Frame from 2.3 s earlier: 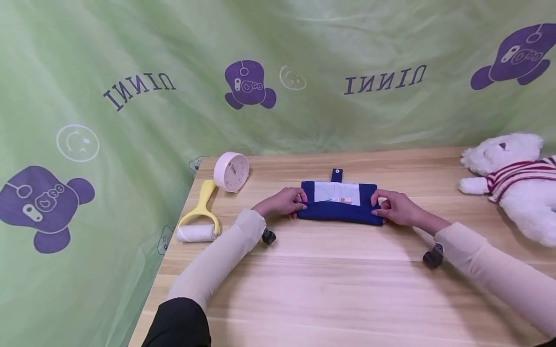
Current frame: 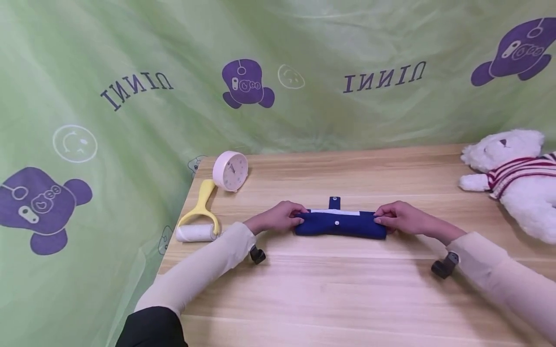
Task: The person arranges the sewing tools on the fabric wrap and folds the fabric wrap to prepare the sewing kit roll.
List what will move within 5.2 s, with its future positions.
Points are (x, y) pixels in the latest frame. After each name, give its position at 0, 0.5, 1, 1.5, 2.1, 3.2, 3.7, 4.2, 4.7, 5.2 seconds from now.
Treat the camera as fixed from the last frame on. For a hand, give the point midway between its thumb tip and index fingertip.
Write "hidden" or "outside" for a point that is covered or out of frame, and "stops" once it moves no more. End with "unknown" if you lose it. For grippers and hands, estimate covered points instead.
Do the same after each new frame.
left hand: (306, 221) (307, 214) (309, 215) (309, 211) (307, 207) (325, 223) (323, 221) stops
right hand: (378, 225) (372, 218) (372, 220) (374, 214) (368, 223) (349, 215) (340, 208) (339, 218) (336, 223) (336, 230)

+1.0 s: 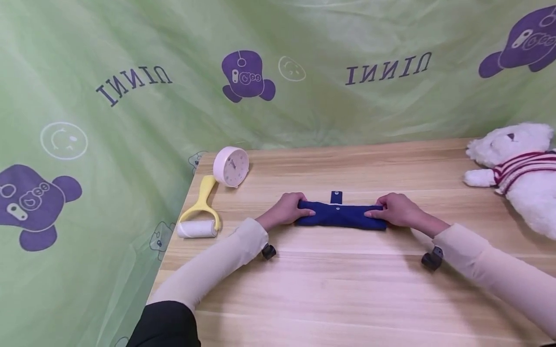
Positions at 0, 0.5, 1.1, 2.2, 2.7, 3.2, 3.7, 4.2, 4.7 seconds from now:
navy blue fabric sewing kit wrap: (341, 216) (342, 216) (338, 219) (342, 228) (340, 224) stops
left hand: (311, 211) (310, 208) (309, 204) (327, 219) (325, 218) stops
right hand: (375, 217) (376, 210) (370, 219) (351, 212) (342, 204) (340, 215) (337, 219) (338, 227) (341, 224)

